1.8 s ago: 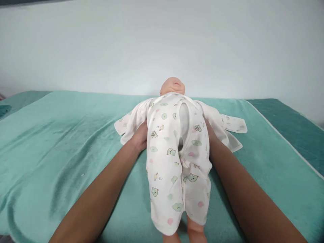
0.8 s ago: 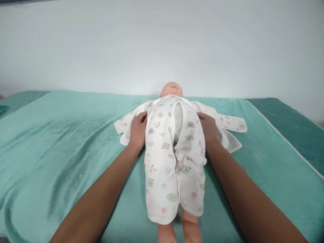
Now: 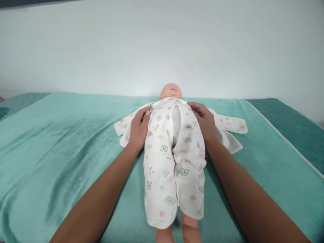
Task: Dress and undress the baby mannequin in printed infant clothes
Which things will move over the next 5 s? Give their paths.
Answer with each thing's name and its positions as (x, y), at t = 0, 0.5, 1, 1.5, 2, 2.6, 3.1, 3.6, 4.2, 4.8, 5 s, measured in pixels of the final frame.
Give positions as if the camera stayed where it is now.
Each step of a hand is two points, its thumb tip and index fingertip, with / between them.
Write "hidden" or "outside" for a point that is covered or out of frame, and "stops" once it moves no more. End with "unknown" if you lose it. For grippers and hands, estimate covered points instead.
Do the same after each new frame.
white printed baby pants: (174, 152) (175, 154) (176, 153) (178, 154) (178, 154) (177, 154) (174, 154) (174, 161) (173, 176) (173, 179) (174, 169)
left hand: (149, 111)/(154, 108) (152, 112)/(153, 114) (151, 112)/(151, 115) (151, 100)/(153, 102) (160, 100)/(156, 105) (156, 110)/(165, 107) (145, 146)/(150, 137) (149, 217)/(150, 204) (141, 230)/(139, 234) (146, 227)/(149, 221) (180, 228)/(188, 225)
right hand: (191, 110)/(187, 106) (181, 104)/(183, 106) (180, 100)/(183, 102) (177, 99)/(180, 103) (181, 100)/(185, 104) (184, 104)/(178, 104) (200, 145)/(196, 131) (181, 220)/(173, 210) outside (213, 223)/(204, 213) (200, 214)/(197, 210)

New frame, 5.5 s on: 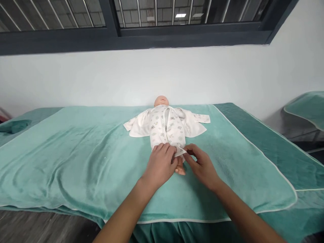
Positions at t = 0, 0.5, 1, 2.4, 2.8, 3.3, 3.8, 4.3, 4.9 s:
left hand: (173, 156)/(174, 157) (178, 171)/(184, 174) (177, 175)/(180, 165) (159, 177)/(166, 178) (161, 178)/(168, 178) (164, 178)/(169, 168) (163, 175)/(166, 170) (162, 177)/(165, 171) (154, 162)/(157, 162)
right hand: (185, 153)/(183, 155) (195, 170)/(194, 173) (186, 177)/(191, 177) (177, 176)/(179, 172) (172, 168)/(168, 167) (174, 169)/(173, 168) (176, 170)/(175, 171) (178, 173)/(176, 175) (185, 162)/(183, 162)

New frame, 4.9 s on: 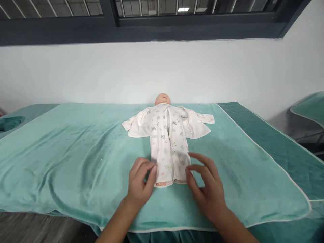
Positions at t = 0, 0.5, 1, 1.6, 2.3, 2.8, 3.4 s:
left hand: (154, 167)/(157, 167) (159, 104)/(160, 106) (160, 103)/(157, 105) (160, 103)/(157, 107) (153, 109)/(156, 107) (151, 131)/(154, 131) (156, 136)/(158, 136)
right hand: (189, 169)/(187, 169) (169, 107)/(167, 104) (170, 104)/(166, 104) (170, 105)/(173, 109) (175, 107)/(170, 106) (182, 131)/(179, 130) (173, 135)/(170, 133)

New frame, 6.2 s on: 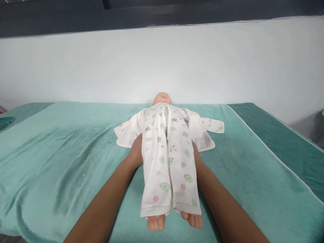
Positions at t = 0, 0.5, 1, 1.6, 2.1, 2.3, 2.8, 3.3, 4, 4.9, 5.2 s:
white printed baby pants: (168, 155) (168, 160) (167, 161) stops
white printed baby shirt: (167, 125) (167, 125) (167, 125) (167, 132) (168, 131) (166, 131) (164, 129) (166, 128) (167, 133) stops
left hand: (152, 139)/(153, 140) (150, 156)/(151, 160) (147, 160)/(147, 165) (131, 138)/(133, 140) (124, 139)/(120, 140) (123, 137)/(121, 141) (125, 134)/(120, 142) (170, 141)/(163, 146) (162, 104)/(165, 102) (163, 106)/(168, 105) (161, 106)/(166, 105)

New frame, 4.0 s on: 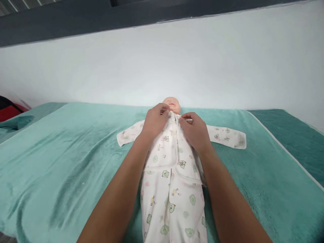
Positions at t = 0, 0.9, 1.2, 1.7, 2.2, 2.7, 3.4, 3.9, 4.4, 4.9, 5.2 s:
left hand: (168, 111)/(172, 109) (169, 113)/(175, 112) (168, 113)/(174, 111) (168, 114)/(173, 111) (166, 115)/(169, 112) (167, 115)/(170, 112) (161, 115)/(170, 114) (162, 115)/(168, 115) (161, 117)/(169, 118) (160, 118)/(170, 115) (162, 118)/(172, 115)
right hand: (181, 119)/(181, 119) (178, 110)/(182, 116) (173, 111)/(172, 114) (175, 116)/(171, 117) (172, 116)/(169, 115) (172, 116)/(167, 118) (172, 118)/(166, 125) (174, 121)/(168, 125) (174, 122)/(168, 124) (173, 122)/(167, 119) (175, 118)/(169, 120)

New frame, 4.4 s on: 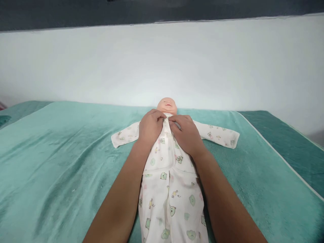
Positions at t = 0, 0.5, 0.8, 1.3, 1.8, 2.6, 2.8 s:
left hand: (159, 117)/(166, 118) (158, 118)/(168, 115) (160, 118)/(170, 115) (160, 124)/(168, 119) stops
right hand: (172, 122)/(167, 124) (172, 122)/(165, 120) (174, 118)/(168, 120) (173, 129)/(172, 126) (176, 126)/(173, 127) (176, 124)/(175, 125) (174, 122)/(173, 124)

